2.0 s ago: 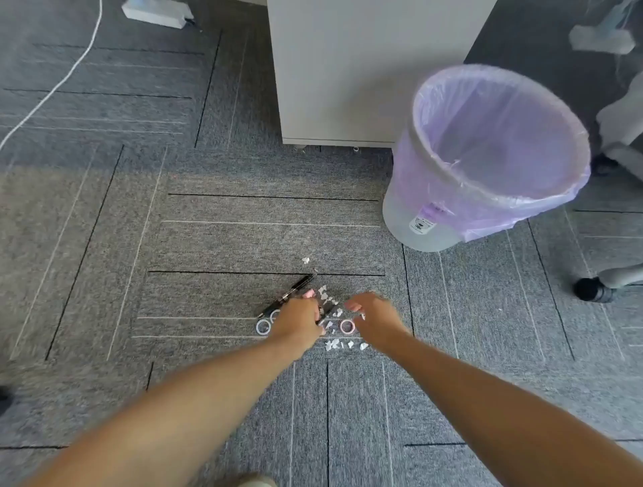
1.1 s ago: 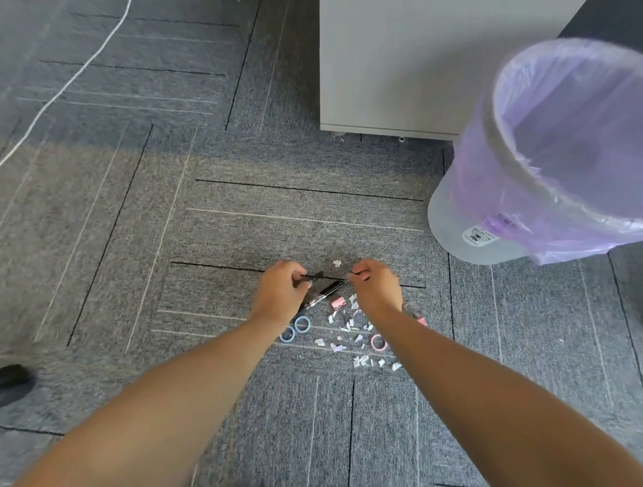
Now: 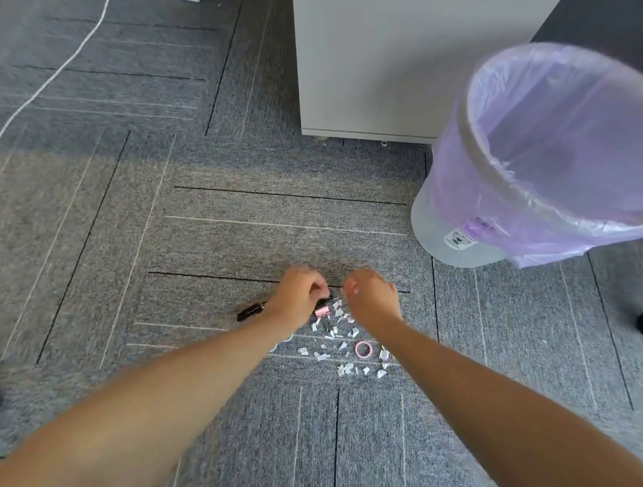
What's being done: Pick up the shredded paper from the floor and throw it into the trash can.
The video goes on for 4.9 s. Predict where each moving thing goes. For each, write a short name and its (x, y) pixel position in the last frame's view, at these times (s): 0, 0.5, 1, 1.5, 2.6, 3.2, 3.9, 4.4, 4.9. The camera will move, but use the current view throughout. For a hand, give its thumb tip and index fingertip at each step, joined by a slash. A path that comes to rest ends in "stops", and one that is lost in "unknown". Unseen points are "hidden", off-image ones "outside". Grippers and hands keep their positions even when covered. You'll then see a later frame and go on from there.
shredded white paper scraps: (342, 341) (342, 341) (342, 341) (342, 341) (342, 341) (342, 341) (342, 341) (325, 359) (350, 364)
pink binder clip: (321, 312) (321, 314) (310, 312) (298, 311) (298, 311) (298, 311) (290, 313) stops
left hand: (324, 291)/(326, 293) (319, 319)/(324, 315) (310, 311)/(311, 308) (308, 325)/(312, 314) (307, 322)/(310, 299) (305, 319)/(306, 295) (303, 320)/(304, 302) (297, 349)/(301, 344) (334, 339)/(340, 337)
right hand: (356, 286)/(345, 289) (361, 317)/(348, 301) (356, 304)/(342, 294) (353, 318)/(344, 315) (325, 312)/(312, 292) (334, 303)/(325, 304) (331, 298)/(321, 298) (336, 337)/(329, 339) (374, 351)/(370, 339)

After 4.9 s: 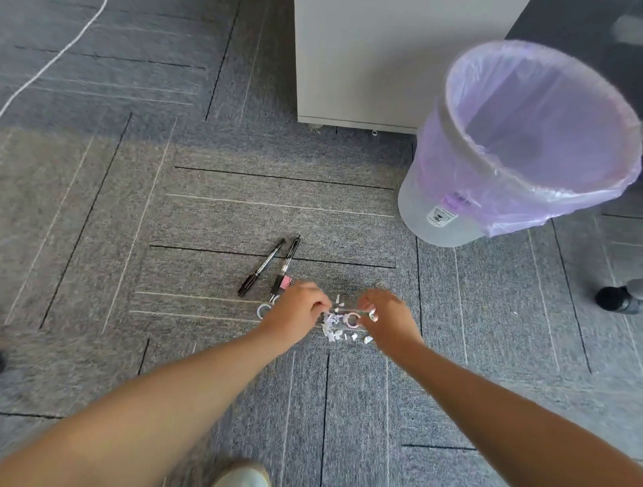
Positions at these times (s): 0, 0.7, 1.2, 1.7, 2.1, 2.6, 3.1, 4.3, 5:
shredded white paper scraps: (340, 325) (345, 331) (339, 329) (335, 328) (337, 328) (337, 327) (335, 320) (496, 153) (351, 334)
pink tape roll: (353, 319) (354, 302) (355, 286) stops
left hand: (326, 306)/(331, 305) (326, 334)/(343, 312) (324, 320)/(324, 285) (313, 323)/(327, 305) (308, 335)/(310, 311) (324, 341)/(325, 307) (332, 321)/(334, 316) (507, 124)/(521, 122) (398, 219)/(403, 194)
right hand: (362, 318)/(359, 307) (362, 290)/(357, 295) (378, 309)/(368, 300) (377, 347)/(368, 297) (384, 347)/(376, 311) (353, 343)/(355, 303) (339, 326)/(337, 314) (552, 166)/(542, 144) (419, 256)/(422, 225)

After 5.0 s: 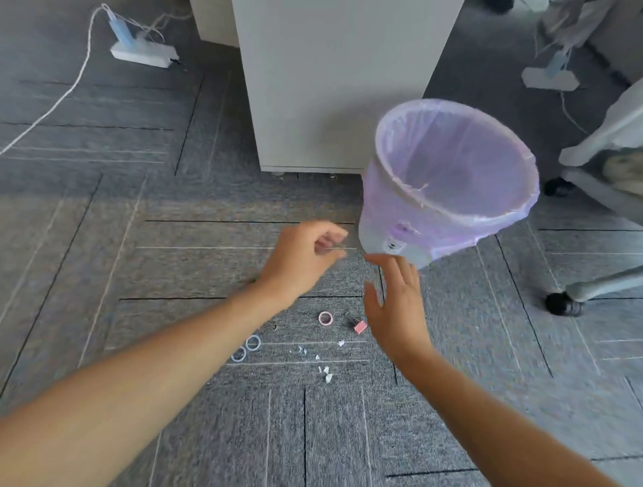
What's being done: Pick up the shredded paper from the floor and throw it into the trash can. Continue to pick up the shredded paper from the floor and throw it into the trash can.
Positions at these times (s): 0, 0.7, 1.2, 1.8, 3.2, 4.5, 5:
left hand: (348, 252)/(350, 230) (299, 346)/(298, 346) (308, 358)/(310, 354) (301, 351)/(302, 344) (296, 356)/(297, 356) (308, 360)/(307, 357) (320, 381)/(312, 369)
right hand: (371, 283)/(369, 255) (344, 341)/(339, 338) (332, 366)/(326, 365) (326, 379)/(323, 361) (324, 354)/(317, 354) (326, 360)/(319, 354) (324, 362)/(319, 358)

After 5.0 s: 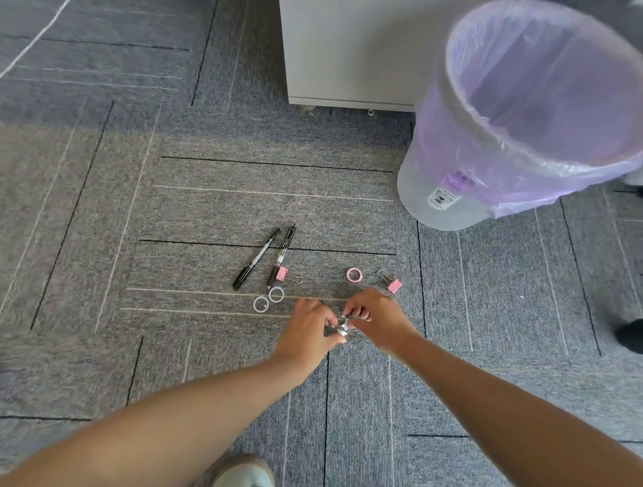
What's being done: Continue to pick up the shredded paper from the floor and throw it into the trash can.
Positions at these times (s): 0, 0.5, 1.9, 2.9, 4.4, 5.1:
shredded white paper scraps: (343, 327) (344, 325) (331, 250) (510, 129) (334, 320) (411, 234)
left hand: (346, 339)/(337, 326) (344, 327)/(340, 325) (336, 254)/(333, 253) (530, 80)/(546, 69) (335, 310)/(333, 305) (324, 292)/(321, 291)
right hand: (351, 321)/(346, 316) (351, 326)/(347, 321) (408, 248)/(401, 247) (629, 95)/(590, 92) (330, 329)/(333, 314) (359, 307)/(349, 304)

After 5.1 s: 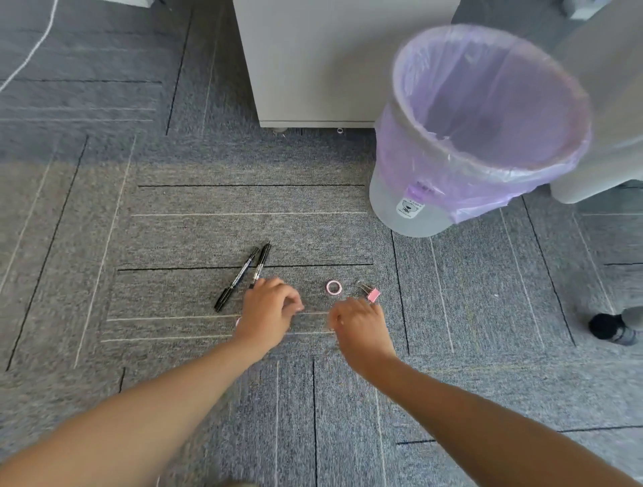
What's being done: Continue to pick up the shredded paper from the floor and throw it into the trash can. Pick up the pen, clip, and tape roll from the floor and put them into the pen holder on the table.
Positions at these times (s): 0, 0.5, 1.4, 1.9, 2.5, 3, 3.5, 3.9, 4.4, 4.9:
shredded white paper scraps: (379, 240) (441, 144) stops
black and silver marker pen: (235, 280) (235, 280) (235, 280) (244, 266) (249, 266) (239, 271) (251, 274) (244, 316) (241, 310) (245, 290)
black click pen: (260, 266) (260, 266) (260, 266) (260, 266) (240, 259) (232, 265) (241, 268) (224, 307) (230, 308) (238, 289)
pink binder clip: (262, 292) (262, 292) (262, 292) (262, 292) (262, 292) (263, 294) (257, 304) (253, 312) (247, 322) hidden
pink binder clip: (373, 294) (373, 294) (373, 294) (373, 294) (373, 294) (365, 289) (335, 299) (309, 308) (354, 284) hidden
pink tape roll: (334, 287) (334, 287) (334, 287) (334, 287) (336, 287) (336, 289) (336, 289) (336, 289) (337, 289) (340, 304)
light blue tape roll: (239, 322) (239, 322) (239, 322) (239, 322) (239, 322) (239, 322) (239, 322) (239, 322) (251, 333) (251, 316)
left hand: (304, 306)/(302, 306) (476, 84)/(485, 97) (324, 194)/(330, 175) (249, 275)/(237, 266) (263, 273)/(258, 274) (268, 286)/(256, 283) (274, 296)/(267, 293) (275, 287)/(275, 294) (263, 338)/(253, 327) (257, 310)/(255, 298)
right hand: (339, 319)/(329, 316) (521, 106)/(504, 107) (366, 204)/(358, 179) (312, 290)/(296, 286) (341, 285)/(334, 269) (357, 295)/(361, 282) (312, 303)/(302, 302) (298, 290)/(296, 292) (337, 289)/(353, 277) (342, 300)/(348, 297)

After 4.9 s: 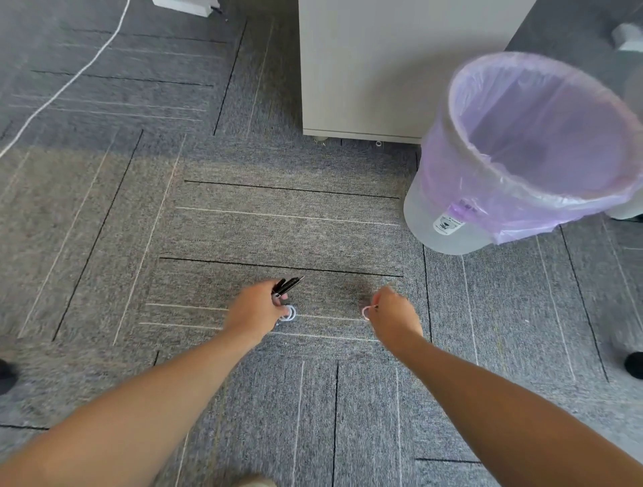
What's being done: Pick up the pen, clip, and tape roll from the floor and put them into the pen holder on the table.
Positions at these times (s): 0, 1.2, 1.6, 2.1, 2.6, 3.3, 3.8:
light blue tape roll: (289, 311) outside hidden hidden hidden hidden hidden

